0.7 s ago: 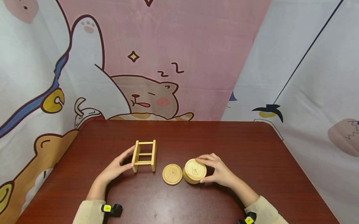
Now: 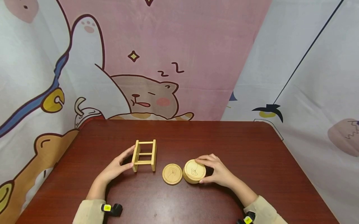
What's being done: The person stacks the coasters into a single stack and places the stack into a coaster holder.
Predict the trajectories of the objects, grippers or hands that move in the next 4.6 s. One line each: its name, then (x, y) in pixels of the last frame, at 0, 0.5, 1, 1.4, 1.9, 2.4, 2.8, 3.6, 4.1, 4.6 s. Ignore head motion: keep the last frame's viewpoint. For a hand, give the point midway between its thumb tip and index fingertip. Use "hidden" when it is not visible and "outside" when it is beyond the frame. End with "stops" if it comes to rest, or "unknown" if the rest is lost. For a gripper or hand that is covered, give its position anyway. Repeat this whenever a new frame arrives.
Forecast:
right hand: (201, 172) (201, 172) (194, 169) (186, 169) (177, 172) (172, 175) (172, 178) (173, 179) (173, 178) (172, 172)

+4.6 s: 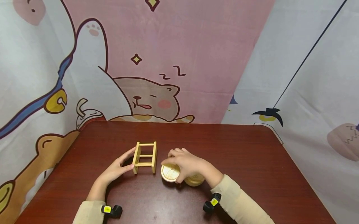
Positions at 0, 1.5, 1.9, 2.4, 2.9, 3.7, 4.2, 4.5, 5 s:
round wooden coaster: (171, 171) (186, 164) (192, 166) (195, 170) stops
right hand: (173, 174) (188, 166) (193, 168) (196, 172) stops

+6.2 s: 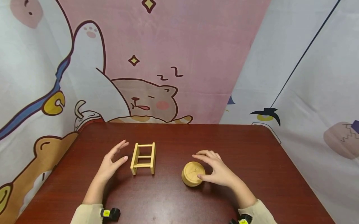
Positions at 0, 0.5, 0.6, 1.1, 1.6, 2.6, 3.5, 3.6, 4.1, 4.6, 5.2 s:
left hand: (130, 149) (133, 147) (134, 146) (148, 150) (167, 158) (187, 169) (193, 170) (194, 170) (196, 170) (197, 170) (199, 171)
right hand: (199, 167) (202, 166) (203, 166) (205, 169) (205, 171) (204, 174) stops

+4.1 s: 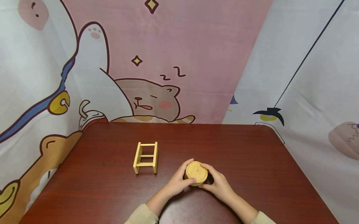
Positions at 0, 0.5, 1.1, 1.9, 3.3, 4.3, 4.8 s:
round wooden coaster: (197, 172) (197, 171) (197, 170) (195, 166) (193, 161) (192, 166) (191, 167)
stack of wooden coasters: (196, 174) (197, 173) (197, 172) (196, 169) (197, 165) (198, 169) (198, 169)
left hand: (198, 169) (199, 170) (201, 171) (200, 167) (196, 161) (197, 167) (197, 167)
right hand: (204, 176) (204, 176) (205, 175) (207, 172) (203, 166) (203, 170) (203, 171)

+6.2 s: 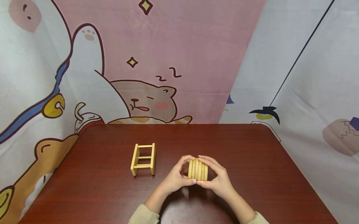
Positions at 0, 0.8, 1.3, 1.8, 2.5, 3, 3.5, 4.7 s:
stack of wooden coasters: (198, 170) (196, 170) (195, 170) (196, 170) (194, 168) (194, 170) (193, 166) (173, 162)
left hand: (200, 171) (200, 168) (199, 168) (199, 167) (195, 163) (197, 164) (196, 162) (178, 158)
right hand: (202, 171) (201, 172) (199, 172) (205, 173) (203, 171) (202, 171) (200, 169) (179, 167)

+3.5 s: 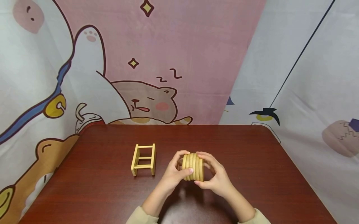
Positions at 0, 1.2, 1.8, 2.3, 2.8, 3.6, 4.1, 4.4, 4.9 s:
stack of wooden coasters: (193, 167) (174, 163) (158, 157) (148, 153) (143, 150) (143, 152) (143, 153) stops
left hand: (196, 163) (179, 159) (163, 152) (152, 149) (146, 145) (145, 147) (144, 148) (145, 150) (146, 151)
right hand: (200, 169) (179, 168) (163, 162) (152, 157) (146, 154) (145, 155) (145, 156) (145, 157) (146, 159)

